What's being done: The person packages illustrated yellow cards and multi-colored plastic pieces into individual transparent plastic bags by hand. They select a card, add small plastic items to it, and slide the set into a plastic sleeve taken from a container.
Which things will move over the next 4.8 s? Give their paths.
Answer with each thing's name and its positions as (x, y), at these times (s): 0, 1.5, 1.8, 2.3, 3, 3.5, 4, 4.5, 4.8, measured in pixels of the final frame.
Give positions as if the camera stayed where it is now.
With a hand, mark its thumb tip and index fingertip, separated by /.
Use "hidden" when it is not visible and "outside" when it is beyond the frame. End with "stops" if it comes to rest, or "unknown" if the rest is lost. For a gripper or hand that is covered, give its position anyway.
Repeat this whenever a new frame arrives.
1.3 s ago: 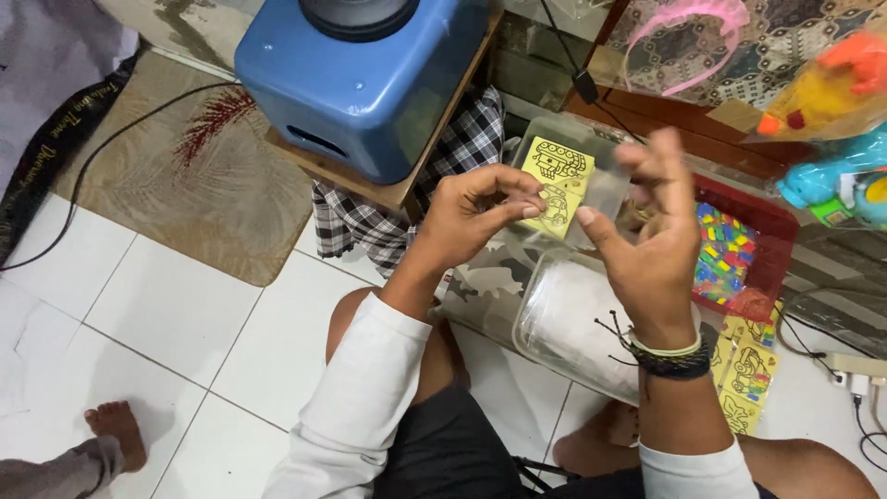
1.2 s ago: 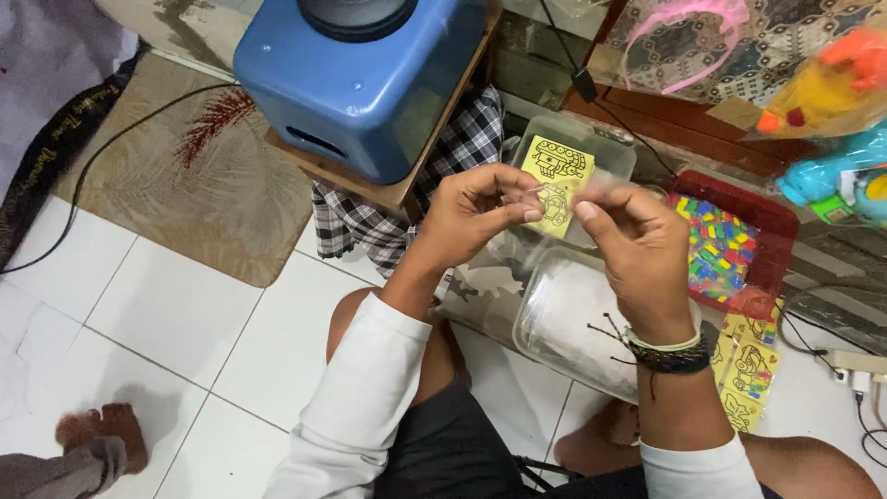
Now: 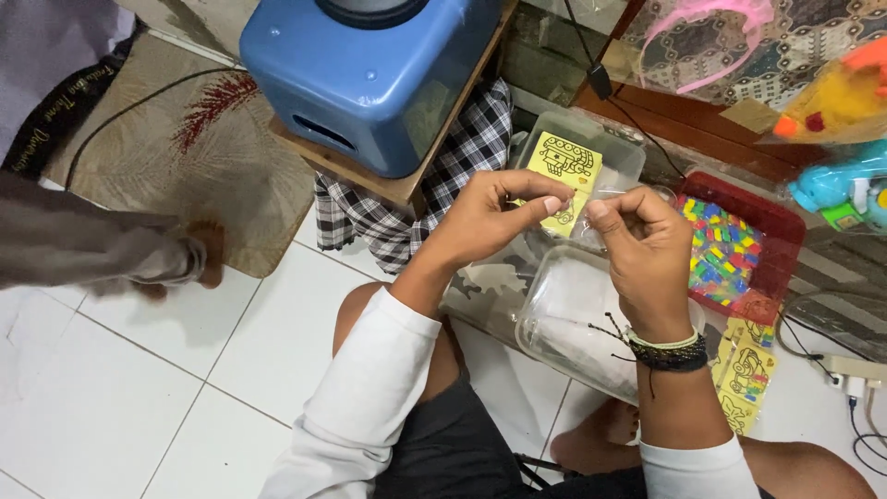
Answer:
clear plastic zip bag: (579, 215) (581, 217) (590, 218) (587, 208) (619, 199) (654, 231) (700, 160) (690, 178) (697, 215)
left hand: (555, 202)/(569, 188) (567, 219)/(573, 190) (556, 229)/(553, 216) (563, 237)/(570, 214) (567, 253)/(583, 205) (618, 239)/(627, 230) (679, 158)/(654, 92) (695, 206)/(705, 176) (687, 262)/(697, 228)
right hand: (588, 201)/(591, 213) (601, 200)/(607, 200) (609, 201)/(632, 159) (596, 220)/(609, 225) (655, 203)/(678, 237) (742, 229)/(736, 198) (763, 247)/(771, 237) (716, 245)/(723, 223) (710, 249)/(725, 222)

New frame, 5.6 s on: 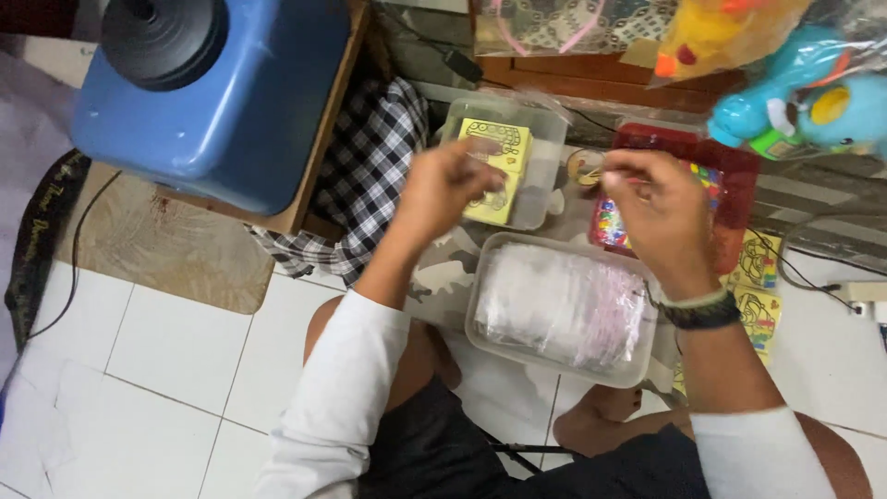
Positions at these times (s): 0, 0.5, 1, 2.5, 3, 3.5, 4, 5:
clear plastic zip bag: (520, 139) (437, 110) (426, 101) (608, 247) (623, 231) (606, 244) (621, 221) (576, 170)
yellow card with car drawing: (488, 197) (470, 197) (507, 180) (658, 233) (628, 232) (592, 259) (606, 244) (565, 192)
left hand: (496, 184)/(502, 150) (437, 163)/(424, 128) (435, 157)/(429, 123) (593, 264)/(599, 255) (597, 247)/(601, 239) (599, 247)/(603, 239) (588, 250)/(590, 235) (552, 201)/(547, 190)
right hand: (608, 179)/(609, 160) (480, 213)/(503, 172) (524, 182)/(529, 165) (690, 211)/(709, 194) (654, 205)/(667, 201) (614, 234)/(618, 225) (648, 224)/(655, 218) (692, 207)/(697, 195)

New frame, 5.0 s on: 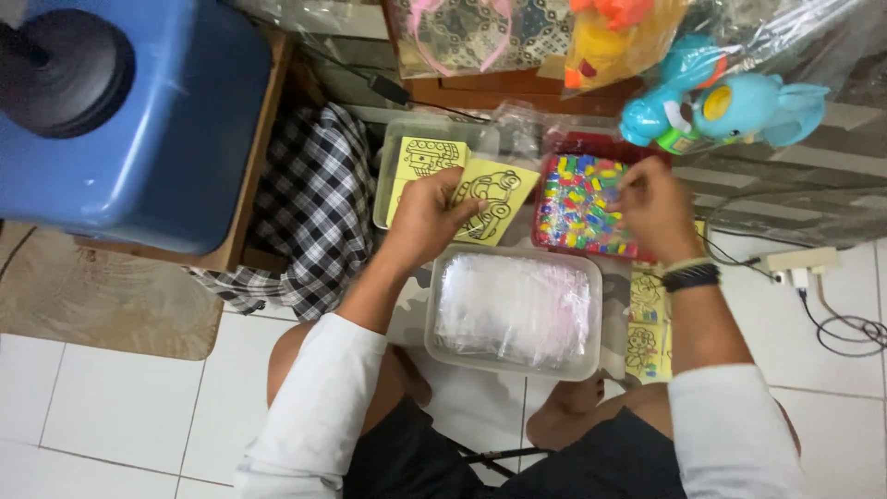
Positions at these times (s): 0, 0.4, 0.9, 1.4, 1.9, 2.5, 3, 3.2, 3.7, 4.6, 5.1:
clear plastic zip bag: (499, 177) (517, 192) (539, 211) (545, 222) (481, 136) (441, 125) (442, 128) (448, 131) (536, 175) (542, 192) (560, 216)
yellow card with car drawing: (489, 200) (503, 209) (522, 218) (532, 229) (480, 168) (440, 162) (442, 165) (451, 169) (516, 200) (531, 220) (555, 235)
strip of multicolored plastic pieces: hidden (642, 162) (586, 189) (555, 225) (487, 152) (443, 141) (446, 145) (454, 150) (530, 189) (538, 209) (561, 250)
wooden toothpick: hidden hidden hidden hidden hidden hidden hidden (530, 162) (582, 154) (541, 204) (565, 250)
left hand: (480, 209)/(474, 199) (493, 215)/(478, 209) (505, 229)/(505, 206) (518, 244)/(515, 227) (476, 184)/(476, 162) (442, 175)/(433, 156) (441, 179)/(434, 153) (449, 181)/(443, 158) (508, 210)/(502, 204) (518, 231)/(525, 213) (548, 248)/(552, 214)
right hand: (615, 202)/(618, 190) (665, 172)/(661, 157) (611, 184)/(596, 187) (568, 212)/(567, 206) (601, 164)/(598, 147) (535, 168)/(542, 163) (541, 159)/(539, 164) (547, 166)/(550, 162) (604, 143)/(619, 128) (589, 207)/(596, 145) (592, 191)/(586, 196)

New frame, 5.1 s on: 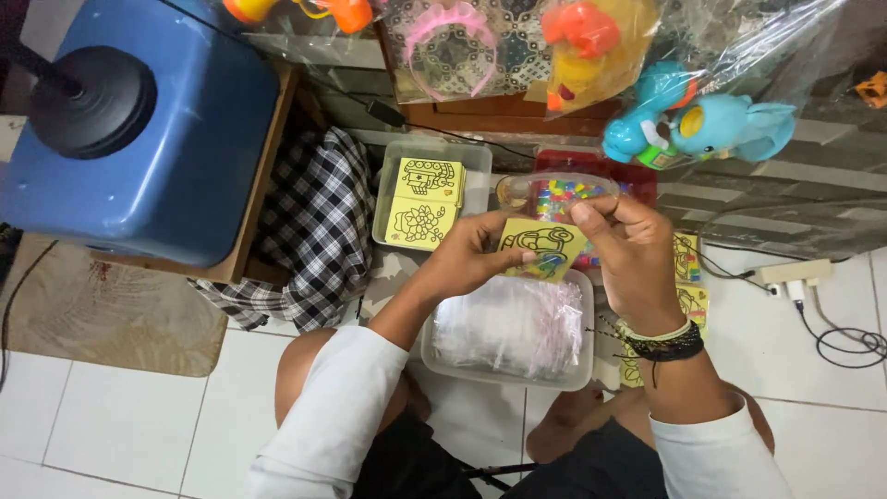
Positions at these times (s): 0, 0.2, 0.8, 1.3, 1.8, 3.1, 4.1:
clear plastic zip bag: (545, 231) (542, 229) (523, 220) (526, 223) (530, 226) (519, 230) (601, 229)
yellow card with car drawing: (541, 249) (540, 244) (521, 239) (525, 242) (524, 249) (516, 234) (600, 230)
strip of multicolored plastic pieces: (546, 263) (547, 253) (528, 247) (535, 252) (529, 261) (526, 241) (610, 255)
wooden toothpick: (550, 263) (549, 250) (542, 250) (536, 250) (531, 258) hidden (602, 248)
left hand: (534, 262)/(538, 230) (540, 237)/(541, 203) (501, 209)/(505, 198) (501, 209)/(479, 147) (518, 231)/(527, 211) (496, 223)/(493, 212) (529, 243)/(534, 227)
right hand: (572, 208)/(567, 212) (567, 211)/(561, 214) (558, 212)/(550, 223) (570, 201)/(553, 216) (573, 204)/(553, 212) (546, 225)/(546, 220) (635, 228)/(641, 214)

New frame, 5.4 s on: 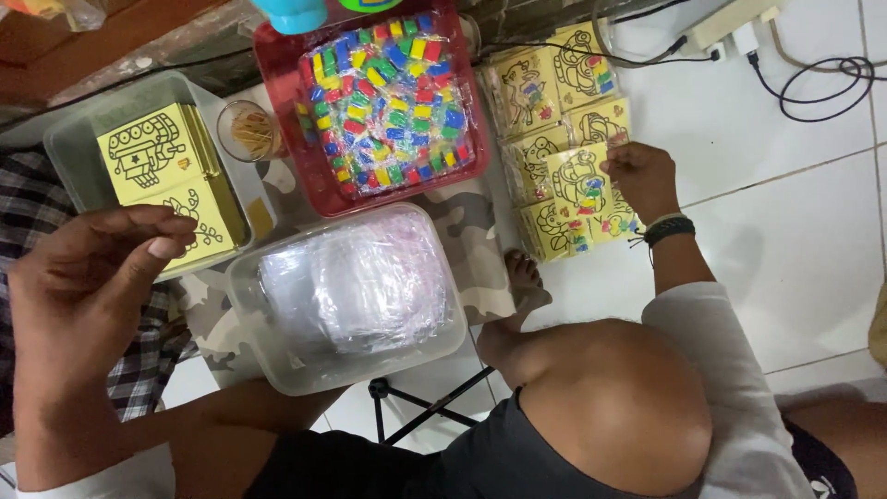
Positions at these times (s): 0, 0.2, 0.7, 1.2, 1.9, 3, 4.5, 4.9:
clear plastic zip bag: (589, 187) (607, 198) (615, 215) (619, 233) stops
yellow card with car drawing: (589, 187) (607, 198) (615, 215) (619, 233) stops
strip of multicolored plastic pieces: (592, 197) (614, 207) (626, 224) (632, 239) stops
clear plastic zip bag: hidden hidden hidden hidden (388, 267) (362, 262) (341, 224) (350, 226)
left hand: (168, 243)/(161, 222) (154, 245)/(151, 222) (160, 238)/(157, 215) (206, 237)/(203, 213) (147, 267)/(139, 237) (299, 283)/(290, 223) (301, 285)/(303, 268) (307, 289)/(308, 270)
right hand: (605, 168)/(609, 162) (630, 179)/(632, 173) (638, 200)/(640, 191) (679, 140)/(678, 127) (398, 278)/(402, 250) (326, 292)/(323, 269) (300, 289)/(284, 249) (311, 267)/(294, 206)

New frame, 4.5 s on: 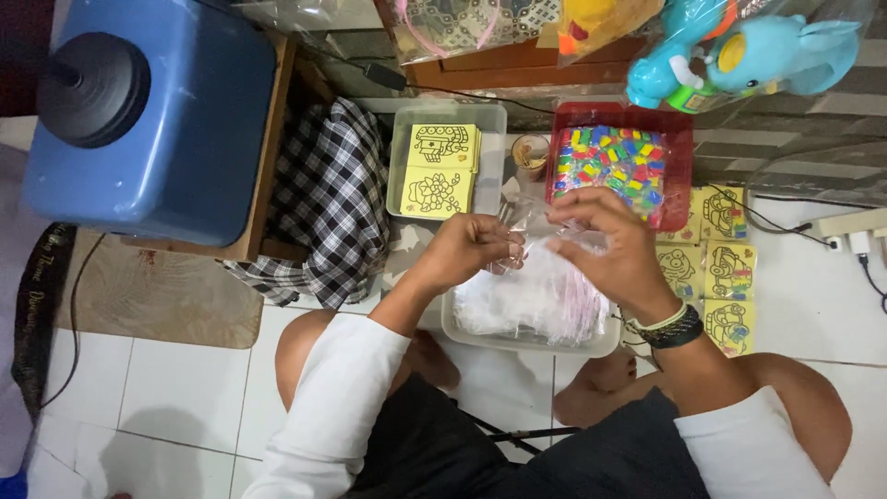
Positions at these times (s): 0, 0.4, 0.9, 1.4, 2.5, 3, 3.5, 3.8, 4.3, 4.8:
clear plastic zip bag: (534, 229) (537, 233) (538, 240) (538, 254) (419, 124) (389, 114) (384, 108) (386, 113) (500, 183) (528, 216)
yellow card with flower drawing: (435, 193) (435, 193) (435, 193) (435, 193) (435, 193) (435, 193) (416, 191) (450, 197) (576, 147) (582, 188)
left hand: (517, 252)/(517, 243) (517, 258)/(517, 247) (526, 268)/(525, 242) (521, 281)/(537, 206) (411, 165)/(408, 145) (369, 161)/(370, 141) (368, 154)/(363, 132) (379, 157)/(377, 138) (480, 216)/(485, 203) (513, 234)/(518, 220)
right hand: (544, 244)/(550, 213) (551, 234)/(563, 190) (549, 254)/(543, 245) (555, 274)/(546, 267) (534, 301)/(527, 268) (441, 164)/(464, 161) (461, 187)/(456, 177) (484, 190)/(487, 172) (641, 135)/(648, 137) (608, 165)/(607, 171)

